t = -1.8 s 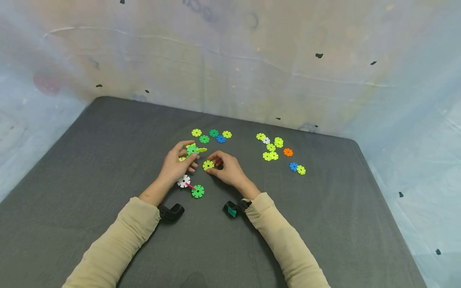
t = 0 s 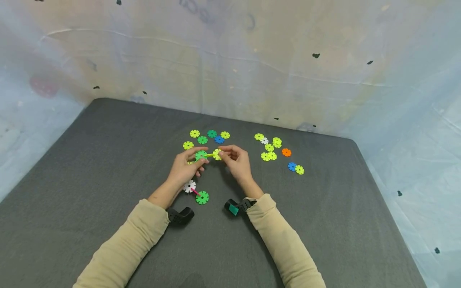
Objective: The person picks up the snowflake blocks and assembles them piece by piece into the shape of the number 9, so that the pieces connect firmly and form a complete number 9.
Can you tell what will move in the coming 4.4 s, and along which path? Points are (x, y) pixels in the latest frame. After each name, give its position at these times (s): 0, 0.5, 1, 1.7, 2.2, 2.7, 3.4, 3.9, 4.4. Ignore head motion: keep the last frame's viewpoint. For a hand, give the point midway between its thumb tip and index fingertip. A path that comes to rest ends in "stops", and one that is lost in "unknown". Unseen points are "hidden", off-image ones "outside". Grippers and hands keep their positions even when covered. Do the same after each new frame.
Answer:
yellow snowflake block: (217, 154) (216, 154) (205, 150) (203, 150) (203, 151) (204, 152) (207, 152) stops
blue snowflake block: (219, 139) (219, 139) (219, 139) (219, 139) (219, 139) (221, 144) (219, 151) stops
right hand: (216, 151) (215, 150) (215, 145) (216, 140) (214, 139) (217, 144) (219, 152) stops

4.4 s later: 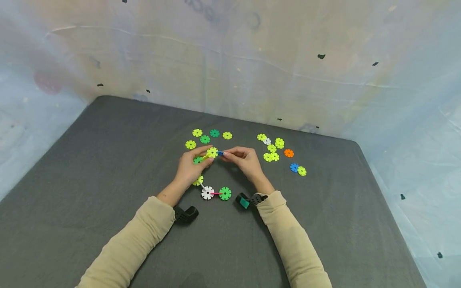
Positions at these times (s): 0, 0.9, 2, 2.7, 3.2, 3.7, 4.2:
yellow snowflake block: (212, 152) (208, 154) stops
yellow snowflake block: (228, 135) (228, 135) (225, 137) (225, 152) stops
right hand: (220, 154) (226, 144) (223, 137) (223, 150) stops

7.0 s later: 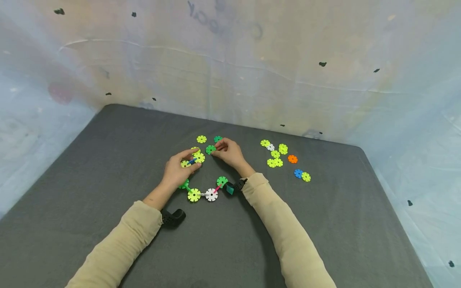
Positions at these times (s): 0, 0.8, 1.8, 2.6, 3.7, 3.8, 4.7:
chain of connected snowflake blocks: (194, 194) (202, 196) (202, 198) (200, 201) (184, 192) (184, 192) (196, 193)
yellow snowflake block: (185, 165) (190, 166) (190, 166) (187, 168) (168, 164) (169, 164) (178, 164)
blue snowflake block: (192, 162) (197, 163) (196, 163) (195, 164) (173, 160) (173, 161) (183, 161)
yellow snowflake block: (199, 158) (203, 158) (203, 158) (201, 159) (179, 155) (179, 156) (188, 156)
green snowflake block: (210, 149) (215, 156) (212, 159) (209, 159) (188, 154) (188, 156) (197, 155)
yellow snowflake block: (195, 150) (195, 150) (195, 150) (195, 150) (195, 151) (195, 151) (208, 152)
left hand: (196, 156) (201, 156) (201, 158) (198, 158) (176, 154) (177, 154) (186, 156)
right hand: (210, 150) (215, 155) (214, 159) (208, 159) (192, 150) (192, 151) (207, 150)

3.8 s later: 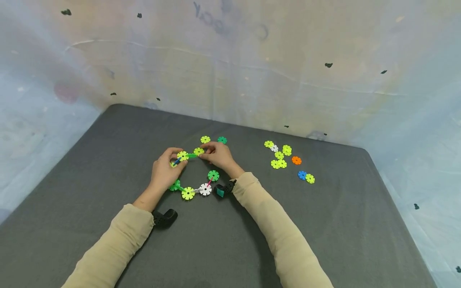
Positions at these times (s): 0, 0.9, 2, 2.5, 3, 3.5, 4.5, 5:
chain of connected snowflake blocks: (188, 193) (200, 194) (205, 194) (206, 193) (206, 194) (210, 191) (212, 194) (213, 195)
yellow snowflake block: (173, 164) (182, 165) (188, 164) (188, 166) (188, 166) hidden hidden hidden
blue snowflake block: (177, 162) (187, 162) (193, 161) (192, 162) (192, 162) (192, 163) hidden hidden
yellow snowflake block: (183, 156) (192, 157) (198, 156) (197, 157) (196, 157) (195, 157) (193, 160) (195, 161)
green snowflake block: (192, 156) (200, 155) (206, 155) (204, 156) (204, 155) (202, 154) (198, 157) (201, 159)
yellow snowflake block: (199, 151) (212, 153) (213, 154) (211, 155) (212, 153) (209, 150) (205, 154) (206, 156)
dark green snowflake block: (222, 140) (222, 140) (222, 140) (222, 140) (222, 140) (222, 141) (220, 155) (214, 158)
left hand: (180, 155) (190, 156) (196, 156) (196, 157) (195, 156) (197, 155) (198, 152) (204, 155)
right hand: (196, 152) (211, 151) (212, 150) (210, 152) (216, 146) (220, 139) (218, 153) (214, 158)

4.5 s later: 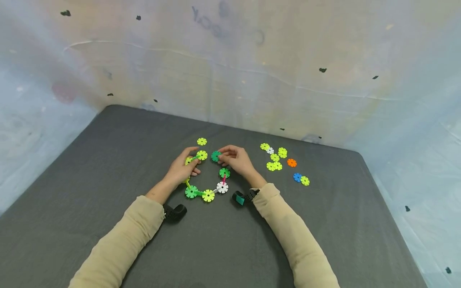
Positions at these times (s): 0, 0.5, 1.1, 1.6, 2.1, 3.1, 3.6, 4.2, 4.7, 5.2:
chain of connected snowflake blocks: (208, 195) (209, 196) (209, 197) (209, 197) (208, 192) (202, 190) (205, 191) (217, 192) (225, 195) (230, 197)
yellow snowflake block: hidden hidden hidden (185, 183) (178, 184) (171, 184) (175, 183) (188, 185) (197, 186) (201, 187)
yellow snowflake block: (189, 161) (192, 162) (190, 165) (189, 164) (176, 163) hidden hidden hidden hidden hidden
yellow snowflake block: (202, 155) (203, 157) (201, 159) (200, 158) (187, 155) (182, 155) (186, 156) (198, 157) (207, 157) (210, 158)
dark green snowflake block: (216, 156) (211, 159) (208, 160) (207, 158) (196, 154) (191, 155) (194, 157) (208, 157) (217, 157) (219, 159)
yellow snowflake block: (202, 142) (202, 142) (202, 142) (202, 142) (202, 142) (201, 142) (207, 145) (221, 152) (225, 156) (226, 158)
left hand: (195, 154) (200, 157) (199, 159) (196, 158) (185, 154) (181, 154) (184, 155) (198, 155) (207, 156) (210, 158)
right hand: (215, 155) (211, 159) (206, 160) (206, 157) (204, 143) (198, 142) (205, 147) (218, 153) (222, 155) (223, 156)

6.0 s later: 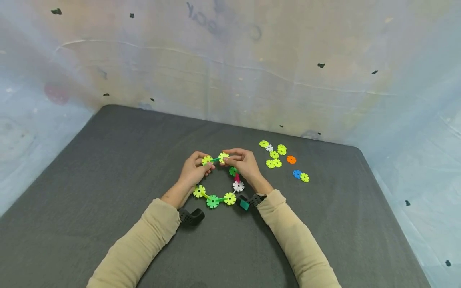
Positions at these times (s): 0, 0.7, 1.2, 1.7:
chain of connected snowflake blocks: (229, 198) (230, 197) (240, 190) (240, 190)
yellow snowflake block: (200, 191) (199, 190) (209, 194) (212, 200)
blue snowflake block: hidden (198, 181) (205, 186) (207, 193)
right hand: (220, 155) (223, 159) (230, 160) (241, 152)

